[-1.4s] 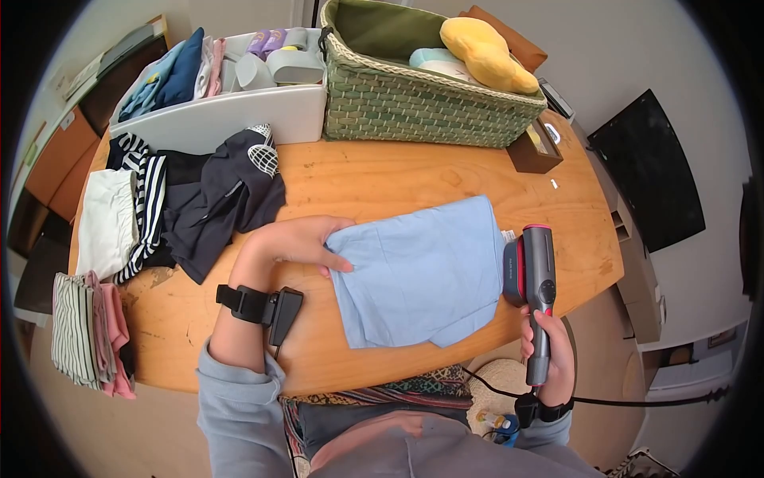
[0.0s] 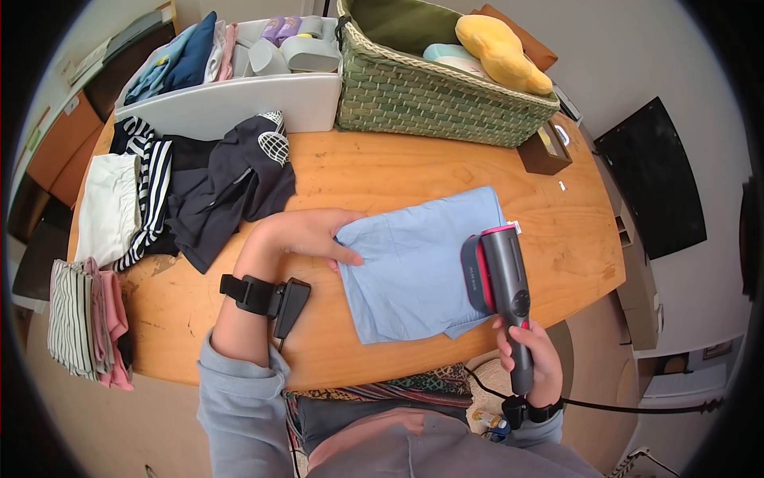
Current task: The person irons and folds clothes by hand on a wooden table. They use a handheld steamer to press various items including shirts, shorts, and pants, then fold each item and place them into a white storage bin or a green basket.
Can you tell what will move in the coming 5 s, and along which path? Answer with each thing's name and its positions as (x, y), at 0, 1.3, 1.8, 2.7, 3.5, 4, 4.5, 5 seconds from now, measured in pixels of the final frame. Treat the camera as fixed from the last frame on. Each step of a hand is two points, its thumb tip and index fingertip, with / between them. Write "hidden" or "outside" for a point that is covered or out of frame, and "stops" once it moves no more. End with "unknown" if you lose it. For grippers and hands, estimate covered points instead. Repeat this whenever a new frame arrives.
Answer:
grey and pink handheld steamer: (505, 289) (565, 230) (581, 227) (582, 231) stops
light blue shorts: (418, 268) (413, 236) (408, 228) (438, 236) (460, 235) (449, 239) (452, 254) (420, 242)
left hand: (363, 263)/(373, 245) (342, 172)/(341, 169) (353, 195)/(343, 169) (427, 167)/(419, 154) (440, 175)/(438, 147) (431, 217)/(419, 186) (426, 280)/(418, 236) (391, 244)/(372, 224)
right hand: (512, 330)/(498, 326) (576, 238)/(576, 241) (480, 249)/(455, 232) (460, 190)/(421, 195) (470, 204)/(452, 185) (469, 208)/(442, 184) (470, 216)/(440, 197) (465, 212)/(438, 193)

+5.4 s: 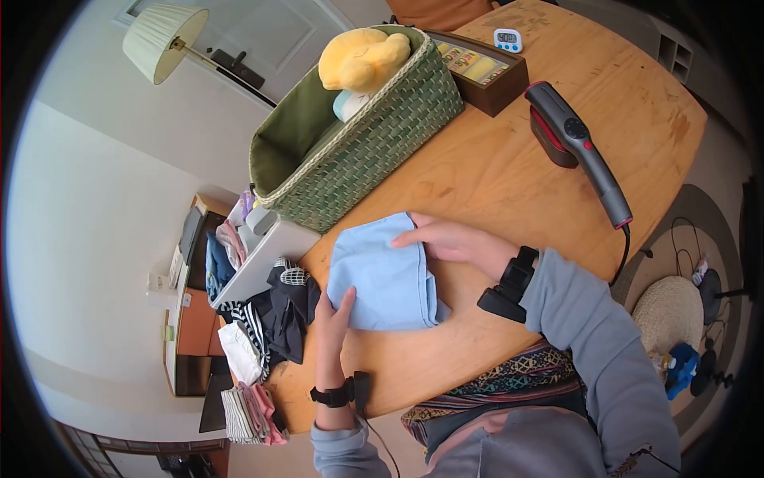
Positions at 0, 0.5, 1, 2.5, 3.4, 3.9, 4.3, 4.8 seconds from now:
light blue shorts: (383, 275) (368, 272) (398, 294) (383, 275) (396, 269) (373, 262) (369, 261) (361, 245)
left hand: (351, 289)/(344, 281) (306, 286)/(309, 268) (350, 291)/(342, 272) (342, 275)/(320, 251) (374, 314)/(344, 275) (367, 305)/(361, 279) (363, 310)/(347, 276) (334, 304)/(326, 294)
right hand: (400, 242)/(384, 225) (390, 223)/(374, 237) (393, 236)/(380, 231) (400, 218)/(388, 210) (415, 227)/(408, 198) (398, 239)/(385, 227) (407, 274)/(404, 266) (402, 252)/(398, 244)

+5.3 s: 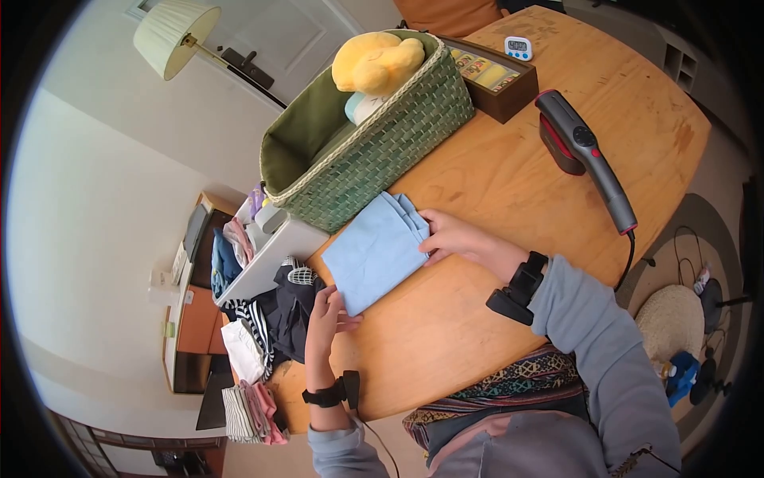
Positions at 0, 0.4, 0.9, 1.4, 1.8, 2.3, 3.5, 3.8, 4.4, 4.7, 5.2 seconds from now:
light blue shorts: (375, 252) (379, 250) (368, 259) (242, 373) (206, 401) (232, 406) stops
white shorts: (242, 350) (242, 350) (242, 350) (242, 350) (242, 350) (242, 350) (236, 346) (241, 339) (298, 214) (414, 284) (414, 277)
left hand: (336, 295)/(337, 289) (334, 264)/(345, 261) (334, 261)/(332, 257) (210, 365)/(213, 358) (178, 406)/(184, 403) (204, 404)/(195, 399) (253, 336)/(235, 337) (232, 332)/(230, 333) (197, 308)/(210, 276) (335, 319)/(329, 299) (331, 307)/(338, 280)
right hand: (415, 247)/(411, 226) (422, 261)/(411, 249) (417, 267)/(406, 254) (409, 250)/(402, 248) (412, 245)/(403, 246) (412, 244)/(405, 246) (416, 243)/(408, 246) (415, 247)/(407, 249) (417, 228)/(407, 233) (439, 226)/(423, 221) (421, 200)/(401, 210)

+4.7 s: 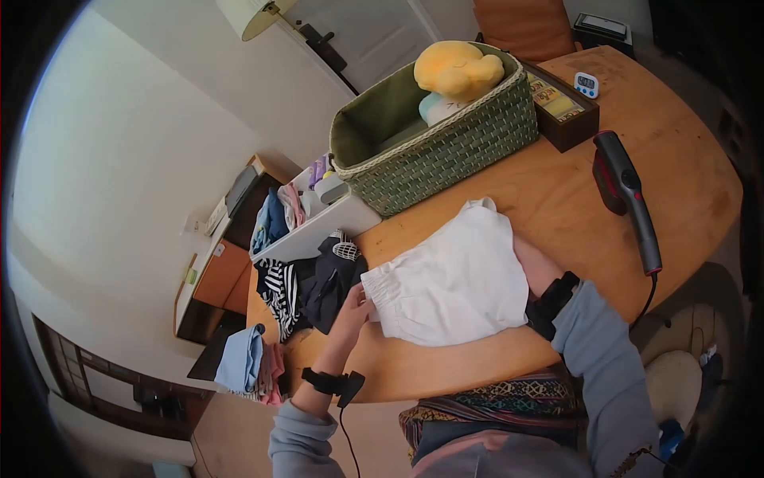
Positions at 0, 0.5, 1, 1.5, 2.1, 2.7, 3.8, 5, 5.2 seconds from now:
grey and pink handheld steamer: (624, 190) (624, 190) (624, 190) (624, 190) (626, 186) (586, 199) (446, 291) stops
white shorts: (451, 282) (455, 273) (430, 268) (419, 269) (396, 281) (409, 279) (411, 280) (427, 307) (426, 309)
left hand: (370, 297)/(369, 278) (372, 283)/(386, 259) (363, 285)/(370, 264) (360, 290)/(376, 277) (369, 288)/(369, 270) (381, 289)/(376, 269) (382, 287)/(388, 266) (399, 308)/(410, 284) (398, 311)/(408, 289)
right hand: (491, 230)/(477, 223) (478, 205)/(457, 210) (470, 225)/(464, 215) (482, 197)/(492, 202) (630, 210)/(647, 202) (591, 237)/(597, 232) (437, 336)/(446, 320) stops

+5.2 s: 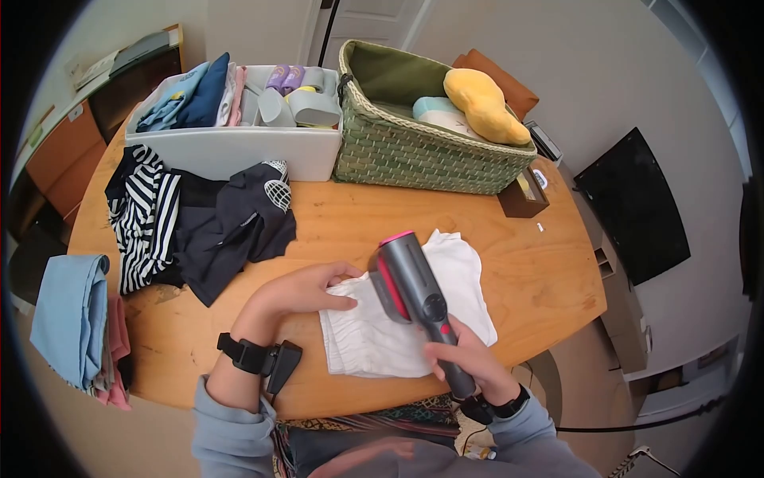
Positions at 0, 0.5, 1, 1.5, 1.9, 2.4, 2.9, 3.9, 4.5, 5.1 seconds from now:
grey and pink handheld steamer: (419, 298) (485, 269) (496, 289) (419, 325) (495, 289) (451, 328) (430, 335) (456, 327) (444, 329) (523, 307)
right hand: (427, 347)/(421, 328) (487, 298)/(482, 292) (498, 333)/(494, 319) (433, 372)/(423, 339) (492, 322)/(491, 310) (470, 383)/(459, 358) (447, 384)/(438, 353) (472, 382)/(462, 356) (460, 377)/(452, 354) (526, 334)/(519, 329)

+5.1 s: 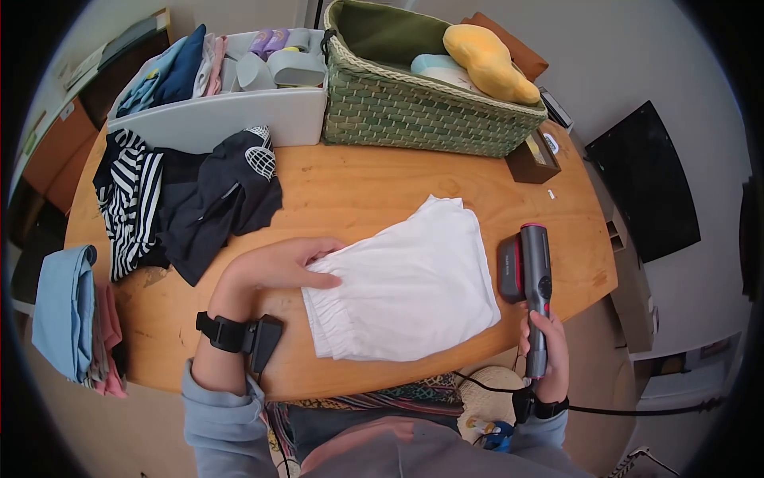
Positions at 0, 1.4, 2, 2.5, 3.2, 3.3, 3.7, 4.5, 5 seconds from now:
grey and pink handheld steamer: (532, 282) (549, 259) (548, 260) (547, 260) (404, 301) (405, 302) (452, 282) (506, 285) (419, 329)
white shorts: (403, 286) (346, 234) (364, 257) (370, 271) (402, 288) (403, 289) (395, 293) (402, 291) (403, 288)
left hand: (341, 285)/(353, 261) (352, 306)/(331, 296) (378, 341)/(398, 322) (297, 250)/(280, 227) (331, 273)/(323, 254) (333, 278)/(329, 251) (337, 281)/(336, 253) (336, 278)/(327, 260) (335, 278)/(327, 260)
right hand: (535, 313)/(528, 306) (552, 279)/(542, 279) unknown

